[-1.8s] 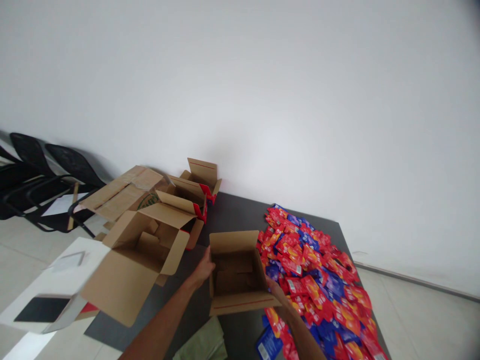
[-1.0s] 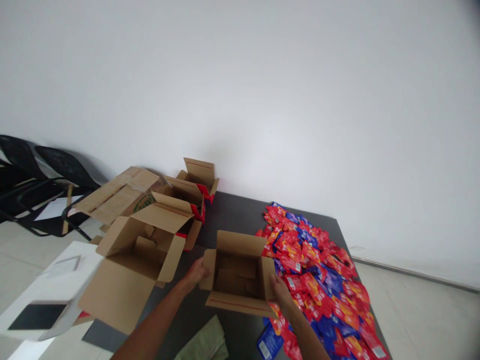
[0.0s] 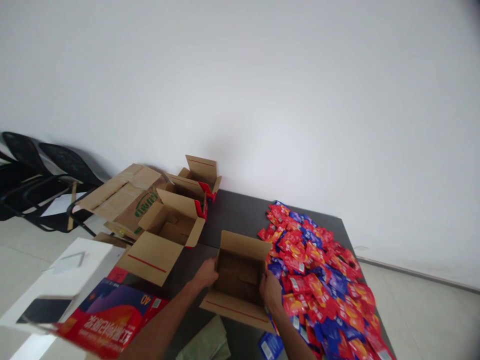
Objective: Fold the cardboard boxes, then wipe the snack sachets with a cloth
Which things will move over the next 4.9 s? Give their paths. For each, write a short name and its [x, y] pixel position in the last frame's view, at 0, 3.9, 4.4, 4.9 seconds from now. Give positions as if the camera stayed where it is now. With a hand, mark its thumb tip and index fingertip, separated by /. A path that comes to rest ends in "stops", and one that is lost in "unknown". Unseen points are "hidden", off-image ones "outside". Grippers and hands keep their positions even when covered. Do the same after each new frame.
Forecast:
left hand: [218, 274]/[224, 267] [220, 264]/[223, 255] unknown
right hand: [265, 275]/[262, 274] [262, 270]/[258, 252] [263, 265]/[255, 258] [262, 266]/[255, 261]

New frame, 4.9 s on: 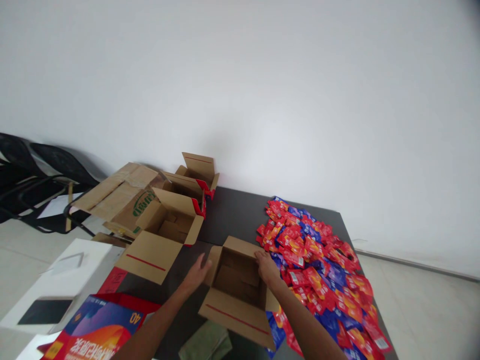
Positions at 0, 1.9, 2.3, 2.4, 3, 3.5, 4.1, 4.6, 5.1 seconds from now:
open cardboard box with red printed sides: [239, 279] [232, 248] [231, 241] [226, 240] [171, 233] [162, 219] stops
open cardboard box with red printed sides: [101, 330] [101, 330] [101, 330] [101, 330] [101, 330] [101, 330] [101, 330] [101, 330] [92, 341]
left hand: [210, 267]/[206, 256] [208, 270]/[207, 263] [196, 245]/[197, 234] [186, 240]/[186, 229] [135, 233]/[117, 220] [157, 235]/[152, 226] [159, 239]/[153, 226] [154, 286]/[147, 270] [115, 331]/[110, 314]

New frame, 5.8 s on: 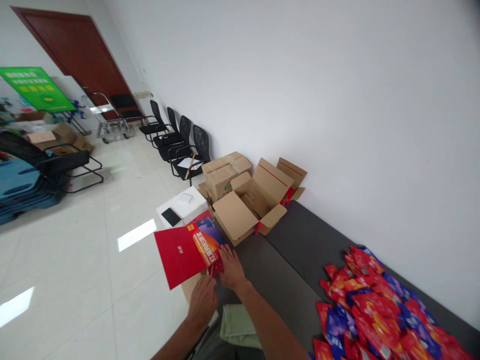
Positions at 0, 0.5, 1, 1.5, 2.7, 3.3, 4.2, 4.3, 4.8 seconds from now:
left hand: [211, 285]/[216, 288] [216, 273]/[217, 262] [218, 265]/[222, 259] [229, 261]/[230, 248] [281, 292]/[289, 276] [298, 302]/[308, 289] [299, 309]/[306, 296] stops
right hand: [219, 274]/[220, 250] [226, 272]/[224, 248] [236, 275]/[231, 254] [245, 281]/[241, 259] [304, 322]/[315, 305] [322, 338]/[332, 323] [313, 335]/[324, 322] [312, 334]/[324, 323] [309, 332]/[320, 322]

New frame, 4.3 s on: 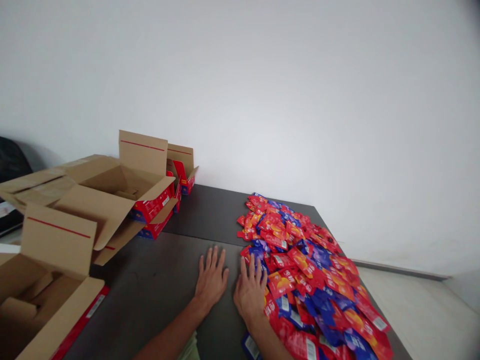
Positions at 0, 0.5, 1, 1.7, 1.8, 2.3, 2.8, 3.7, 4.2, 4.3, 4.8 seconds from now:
pale green cloth: [191, 350] [191, 350] [191, 350] [191, 350] [191, 350] [167, 353] [217, 305] [240, 290] [243, 297] [243, 292] [240, 281]
left hand: [225, 269]/[225, 250] [224, 271]/[225, 252] [225, 272]/[225, 255] [183, 318]/[196, 307] [175, 327]/[187, 313] [186, 318]/[192, 314] [222, 283]/[225, 272] [238, 282]/[237, 270] [241, 297]/[244, 282] [234, 297]/[240, 279] [225, 272]/[219, 252]
right hand: [241, 278]/[244, 257] [239, 279]/[243, 260] [241, 283]/[245, 266] [212, 326]/[210, 326] [200, 332]/[203, 335] [191, 339]/[200, 334] [238, 294]/[238, 281] [254, 289]/[246, 277] [258, 295]/[248, 284] [264, 290]/[254, 279] [267, 285]/[264, 270]

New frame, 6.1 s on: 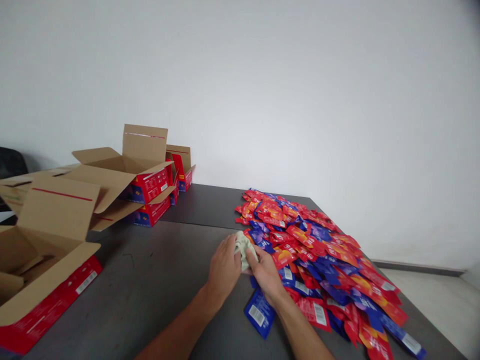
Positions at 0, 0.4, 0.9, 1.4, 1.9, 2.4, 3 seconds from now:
pale green cloth: [244, 251] [250, 249] [243, 255] [258, 247] [272, 245] [275, 242] [241, 259]
red snack sachet: hidden hidden hidden [261, 275] [267, 278] [242, 253] [233, 246]
left hand: [238, 251]/[238, 237] [245, 266]/[258, 252] [241, 248]/[237, 243] [242, 247]/[246, 245] [257, 279]/[266, 272] [241, 249]/[239, 260] [231, 237]/[240, 238]
right hand: [248, 249]/[243, 246] [256, 246]/[255, 241] [249, 254]/[253, 236] [260, 250]/[257, 235] [272, 244]/[274, 235] [273, 238]/[277, 232] [244, 266]/[235, 252]

